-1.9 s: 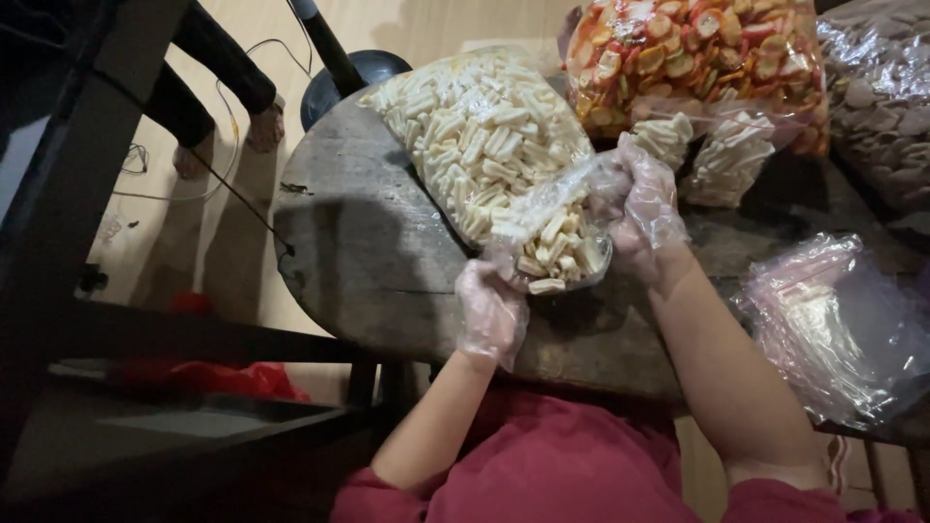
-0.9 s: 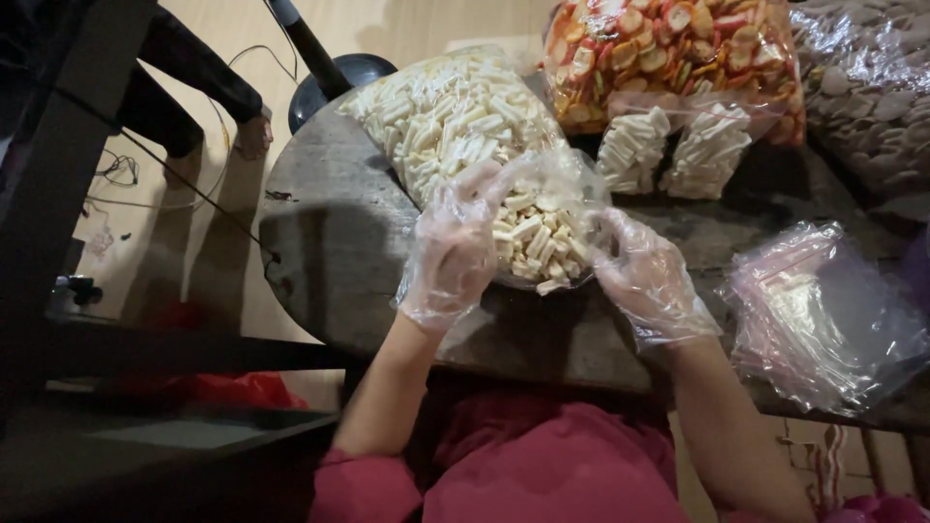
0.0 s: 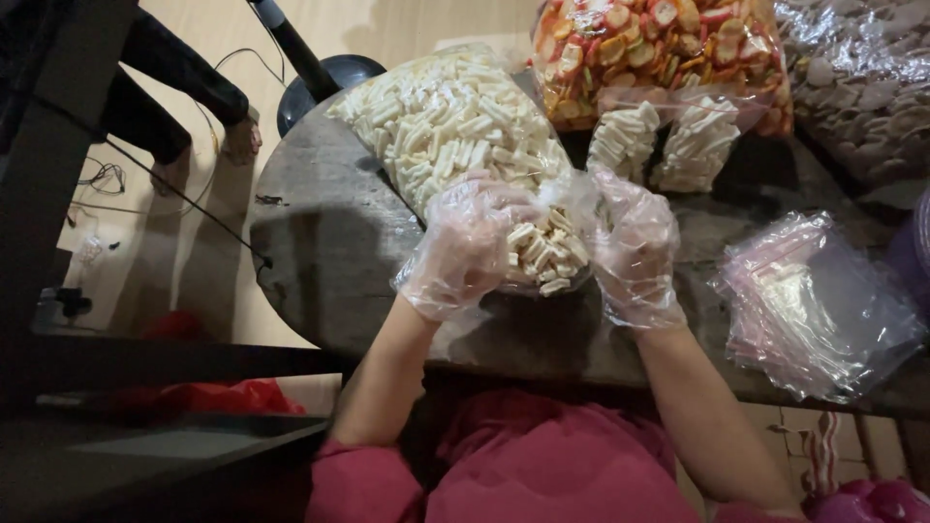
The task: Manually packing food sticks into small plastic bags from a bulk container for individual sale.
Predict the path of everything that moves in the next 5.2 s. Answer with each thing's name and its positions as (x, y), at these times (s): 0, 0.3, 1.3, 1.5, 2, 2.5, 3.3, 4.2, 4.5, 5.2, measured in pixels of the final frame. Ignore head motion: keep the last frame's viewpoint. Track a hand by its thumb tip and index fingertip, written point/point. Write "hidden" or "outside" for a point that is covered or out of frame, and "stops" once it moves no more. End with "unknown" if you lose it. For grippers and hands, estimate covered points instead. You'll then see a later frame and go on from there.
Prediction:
small clear zip bag: hidden hidden (778, 319) (781, 317) (775, 309) (790, 314) (824, 322) (632, 286) (606, 308) (598, 298)
left hand: (532, 238)/(545, 210) (532, 229)/(557, 218) (734, 315)/(726, 300) (729, 309)/(734, 294) (744, 316)/(757, 301) (748, 331)/(771, 313) (779, 341)/(805, 313) (586, 278)/(589, 288) (566, 292)/(569, 305) (589, 294)/(586, 289)
right hand: (575, 212)/(603, 188) (583, 191)/(591, 188) (791, 303)/(820, 298) (785, 324)/(833, 329) (778, 325)/(790, 325) (797, 319)/(809, 325) (903, 348)/(892, 326) (646, 302)/(651, 275) (639, 291)/(638, 275) (586, 301)/(599, 285)

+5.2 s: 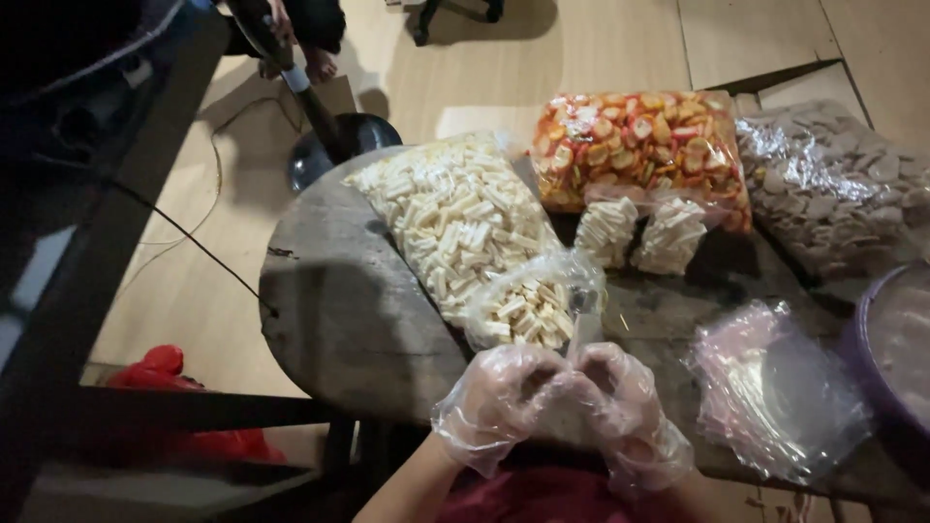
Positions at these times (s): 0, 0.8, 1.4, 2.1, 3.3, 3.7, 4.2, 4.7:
small clear zip bag: (577, 381) (562, 371) (563, 383) (554, 378) (557, 393) (558, 395) (560, 391) (567, 399)
left hand: (568, 381)/(566, 375) (559, 377)/(565, 361) (559, 392)/(558, 386) (550, 379)/(550, 378) (577, 397)/(562, 387) (557, 392)/(547, 394) (560, 388)/(549, 391) (543, 404)/(547, 391)
right hand: (567, 379)/(579, 364) (569, 352)/(568, 371) (563, 372)/(562, 375) (552, 377)/(561, 363) (553, 368)/(555, 380) (550, 370)/(555, 393) (555, 371)/(557, 389) (561, 376)/(566, 388)

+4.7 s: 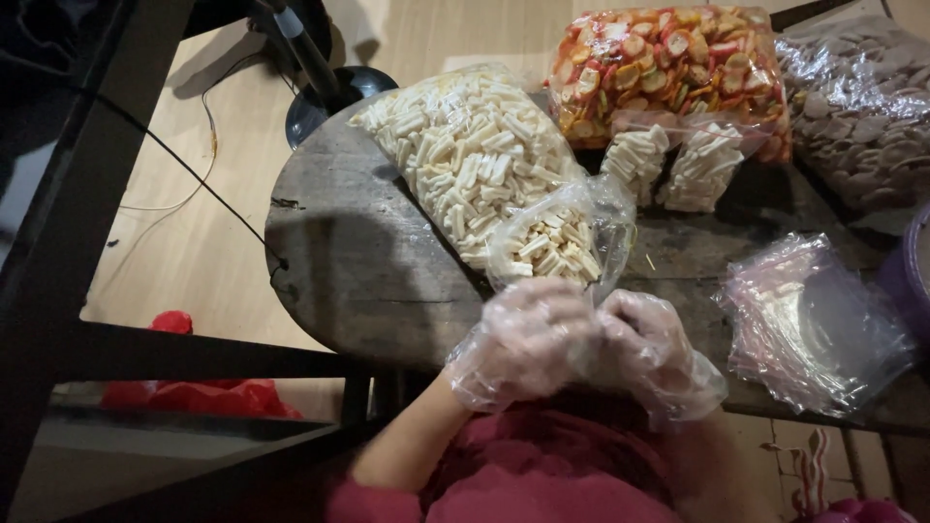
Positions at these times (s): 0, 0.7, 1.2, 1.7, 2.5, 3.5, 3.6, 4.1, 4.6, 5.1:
small clear zip bag: (596, 337) (603, 359) (602, 374) (601, 409) (619, 359) (619, 326) (618, 321) (627, 308) (630, 310) (636, 314)
white food stick: hidden hidden hidden hidden hidden hidden hidden hidden (618, 276) (634, 308)
left hand: (575, 338)/(577, 326) (595, 378)/(592, 361) (582, 357)/(599, 356) (605, 386)/(610, 372) (613, 362)/(644, 348) (591, 337)/(613, 321) (583, 317)/(610, 303) (569, 258)/(572, 252) (616, 276)/(618, 263) (595, 282)/(601, 273)
right hand: (587, 317)/(591, 330) (605, 324)/(618, 328) (668, 360)/(622, 347) (597, 395)/(606, 383) (597, 388)/(576, 294) (581, 357)/(593, 288) (590, 340)/(599, 283) (587, 308)/(618, 272) (591, 301)/(620, 268) (600, 296)/(631, 268)

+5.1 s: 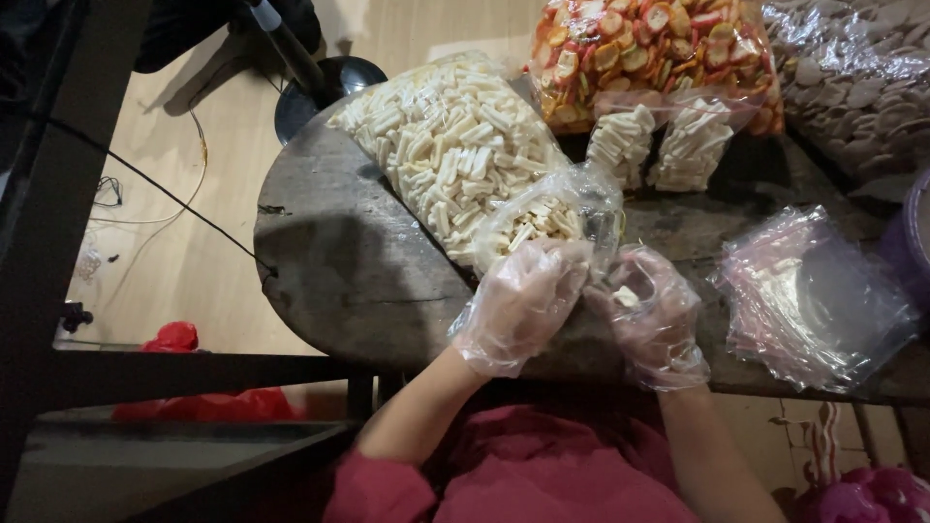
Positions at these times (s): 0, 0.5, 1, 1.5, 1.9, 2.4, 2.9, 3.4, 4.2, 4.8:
small clear zip bag: (628, 302) (629, 303) (627, 307) (623, 306) (617, 301) (621, 303) (614, 305) (608, 313) (596, 312) (564, 336)
white food stick: (626, 296) (631, 296) (621, 301) (617, 302) (615, 299) (619, 302) (613, 305) (604, 312) hidden hidden
white food stick: hidden hidden hidden hidden hidden (581, 273) (574, 278) (610, 300) hidden hidden
left hand: (579, 275)/(585, 266) (562, 300)/(562, 295) (565, 297)/(566, 292) (570, 268)/(562, 268) (580, 283)/(566, 281) (590, 279)/(572, 282) (581, 286)/(584, 270) (600, 334)/(610, 288) (580, 330)/(584, 305) (556, 308)/(568, 308)
right hand: (590, 286)/(621, 255) (585, 286)/(623, 257) (586, 291)/(617, 264) (577, 290)/(606, 262) (580, 290)/(608, 258) (579, 292)/(605, 264) (577, 299)/(601, 263) (585, 310)/(599, 277) (563, 301)/(591, 250) (572, 335)/(598, 326)

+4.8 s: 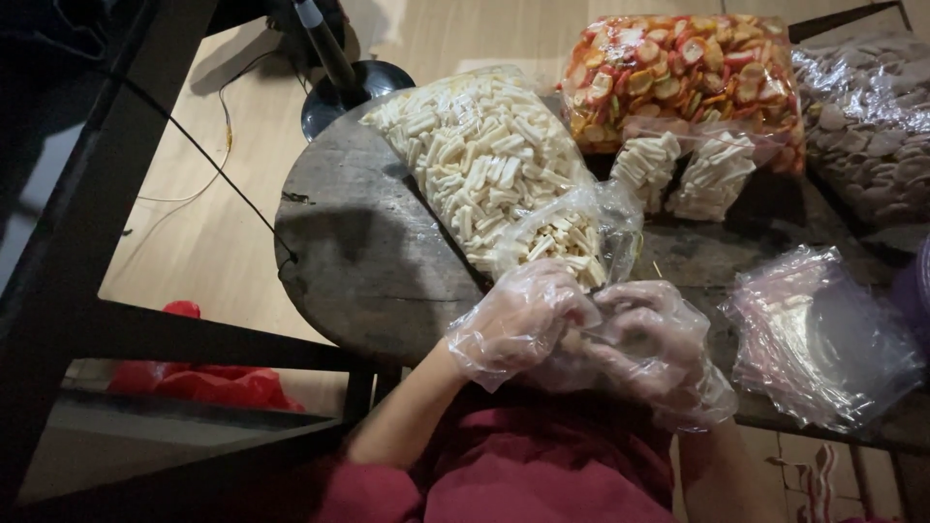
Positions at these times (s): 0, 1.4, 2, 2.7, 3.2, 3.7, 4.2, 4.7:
small clear zip bag: (581, 346) (559, 319) (566, 326) (562, 314) stops
white food stick: hidden hidden hidden hidden hidden hidden (610, 260) (632, 271)
left hand: (578, 317)/(587, 319) (596, 339)/(568, 288) (601, 350)/(572, 294) (602, 314)/(575, 275) (603, 316)/(578, 296) (602, 320)/(575, 305) (605, 321)/(576, 306) (607, 319)/(582, 296)
right hand: (588, 345)/(615, 339) (605, 283)/(610, 264) (573, 270)/(576, 260) (581, 305)/(584, 298) (606, 248)/(606, 248) (582, 283)/(585, 266) (604, 259)/(620, 240) (640, 262)/(665, 252)

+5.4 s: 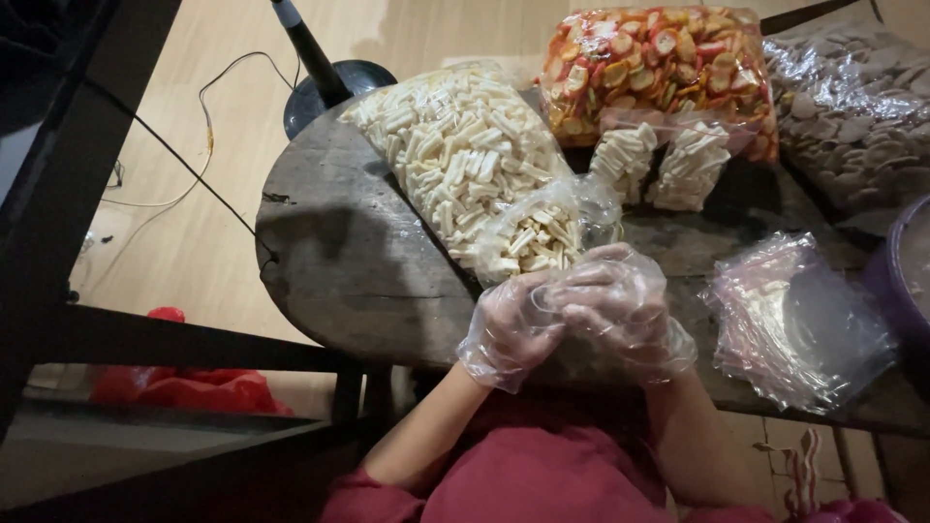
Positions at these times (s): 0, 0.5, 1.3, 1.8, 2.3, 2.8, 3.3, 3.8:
right hand: (561, 316)/(560, 304) (591, 275)/(573, 273) (547, 273)/(550, 242) (546, 276)/(556, 248) (566, 273)/(594, 267) (577, 311)/(559, 302) (558, 260)/(557, 238) (554, 284)/(550, 251)

